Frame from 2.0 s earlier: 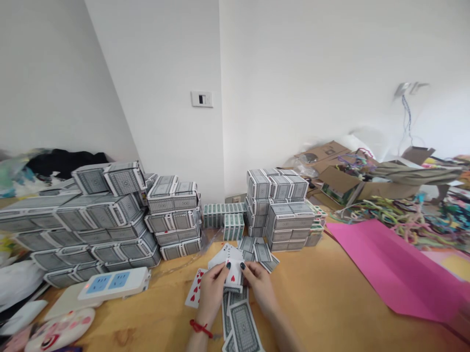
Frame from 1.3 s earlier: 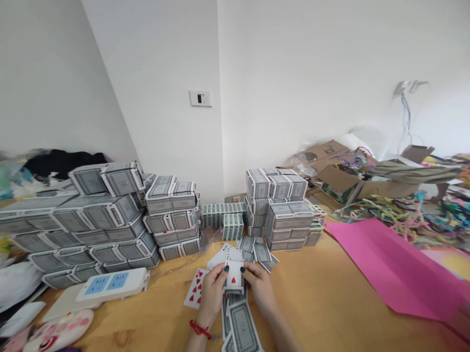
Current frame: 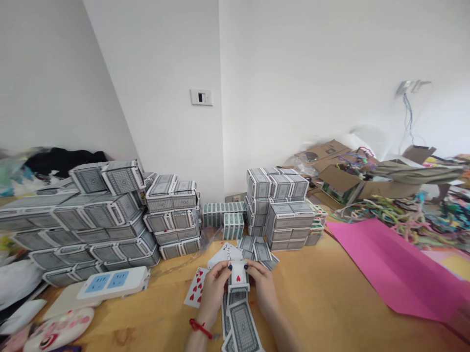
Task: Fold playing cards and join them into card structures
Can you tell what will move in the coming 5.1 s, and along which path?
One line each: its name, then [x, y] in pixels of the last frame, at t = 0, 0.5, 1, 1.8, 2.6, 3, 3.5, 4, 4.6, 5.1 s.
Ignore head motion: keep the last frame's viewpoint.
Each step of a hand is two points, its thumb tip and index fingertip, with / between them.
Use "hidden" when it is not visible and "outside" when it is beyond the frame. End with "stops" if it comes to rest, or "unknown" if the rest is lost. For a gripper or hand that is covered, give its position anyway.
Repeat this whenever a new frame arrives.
folded playing card with red heart: [239, 276] [238, 280] [236, 281] [236, 285] [235, 280] [237, 279] [235, 282] [235, 289] [231, 280] [230, 281]
left hand: [233, 270]/[236, 264] [233, 274]/[234, 275] [231, 274]/[232, 271] [232, 276]/[234, 276] [230, 274]/[231, 272] [230, 273]/[234, 268] [228, 274]/[230, 275] [229, 278]/[232, 278] [228, 268]/[234, 263] [230, 268]/[230, 270]
right hand: [246, 269]/[241, 264] [246, 273]/[244, 271] [242, 276]/[245, 275] [243, 278]/[245, 276] [243, 272]/[240, 270] [244, 272]/[241, 268] [243, 274]/[240, 272] [240, 273]/[239, 281] [241, 268]/[237, 279] [235, 271]/[232, 282]

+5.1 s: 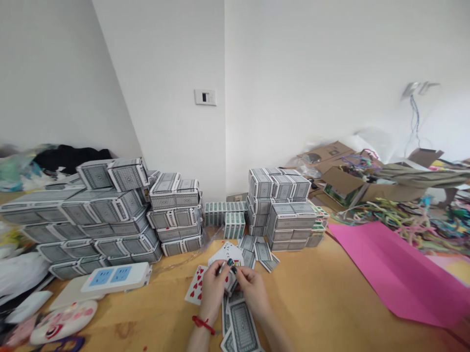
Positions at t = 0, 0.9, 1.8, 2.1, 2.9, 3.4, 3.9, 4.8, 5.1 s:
right hand: [236, 270]/[232, 280] [233, 273]/[235, 290] [233, 273]/[227, 280] [235, 270]/[231, 281] [234, 276]/[226, 280] [236, 271]/[228, 274] [241, 266]/[240, 269] [245, 266]/[245, 272] [245, 267]/[246, 273]

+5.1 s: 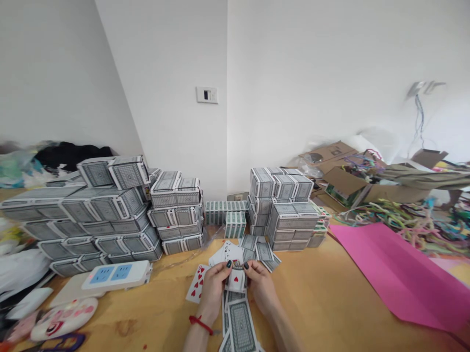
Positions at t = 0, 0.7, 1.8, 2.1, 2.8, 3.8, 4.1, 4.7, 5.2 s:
folded playing card with red heart: [236, 279] [235, 281] [237, 282] [239, 280] [243, 282] [237, 278] [240, 278] [235, 271] [235, 269]
left hand: [233, 268]/[235, 271] [236, 268]/[235, 269] [235, 270]/[237, 269] [236, 270]/[237, 270] [239, 272]/[234, 278] [233, 268]/[232, 270] [235, 269]/[235, 273] [227, 264]/[226, 259] [230, 267]/[231, 255]
right hand: [246, 267]/[247, 273] [240, 269]/[240, 274] [246, 272]/[251, 276] [245, 268]/[246, 274] [246, 268]/[248, 272] [242, 267]/[241, 271] [245, 266]/[245, 271] [239, 268]/[239, 260] [241, 267]/[238, 261]

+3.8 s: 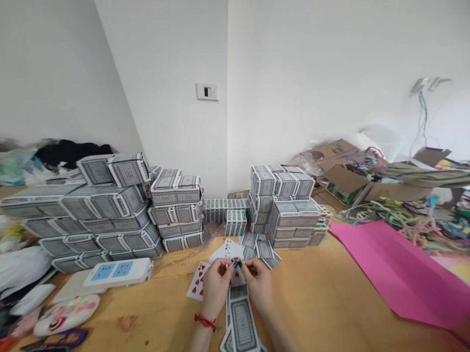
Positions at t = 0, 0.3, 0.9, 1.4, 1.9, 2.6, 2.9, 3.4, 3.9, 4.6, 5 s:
folded playing card with red heart: [238, 275] [241, 275] [236, 268] [235, 266] [235, 266] [238, 272] [238, 271] [245, 264] stops
second folded playing card: hidden hidden hidden hidden hidden hidden hidden [226, 256] [235, 258] [239, 270] [239, 268]
left hand: [233, 265]/[232, 267] [235, 266]/[236, 270] [228, 261]/[226, 257] [230, 264]/[231, 253] [225, 267]/[230, 253] [230, 263]/[232, 259] [228, 262]/[229, 259] [219, 259]/[217, 251] [237, 264]/[238, 262] [247, 280]/[243, 276] [239, 281]/[241, 253]
right hand: [242, 264]/[241, 268] [245, 264]/[245, 269] [240, 265]/[239, 258] [242, 264]/[239, 258] [243, 262]/[241, 258] [246, 260]/[238, 263] [244, 260]/[234, 262] [252, 256]/[242, 252] [254, 257]/[248, 252] stops

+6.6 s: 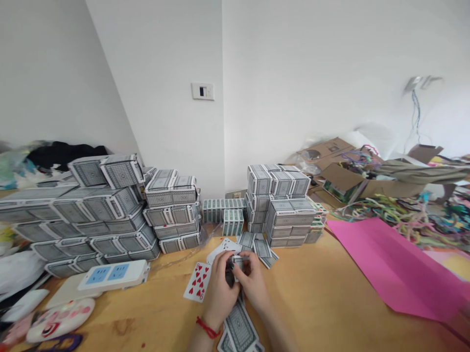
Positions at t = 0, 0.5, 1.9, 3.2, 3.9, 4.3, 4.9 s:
left hand: [233, 277]/[234, 253] [233, 281]/[236, 254] [233, 280]/[237, 255] [240, 275]/[242, 256] stops
right hand: [237, 266]/[241, 257] [243, 263]/[244, 255] [239, 265]/[240, 256] [246, 259]/[244, 253] [245, 259]/[243, 254] [242, 262]/[240, 257] [242, 264]/[241, 258]

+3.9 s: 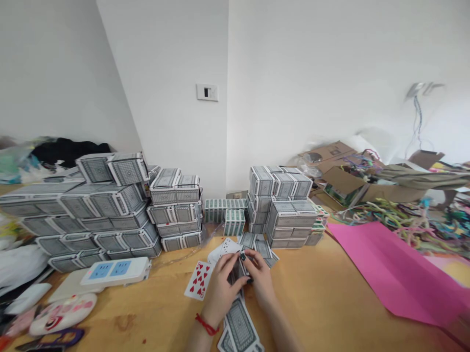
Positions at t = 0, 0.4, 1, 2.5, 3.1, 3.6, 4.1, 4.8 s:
left hand: [244, 277]/[241, 254] [242, 276]/[238, 255] [243, 278]/[240, 256] [244, 279]/[242, 255] [244, 281]/[242, 257] [245, 282]/[243, 256] [231, 260]/[233, 270] [232, 266]/[231, 259]
right hand: [246, 259]/[245, 254] [244, 261]/[242, 256] [244, 263]/[243, 257] [247, 263]/[244, 261] [244, 266]/[243, 262] [244, 269]/[241, 258] [242, 270]/[247, 249] [235, 272]/[244, 249]

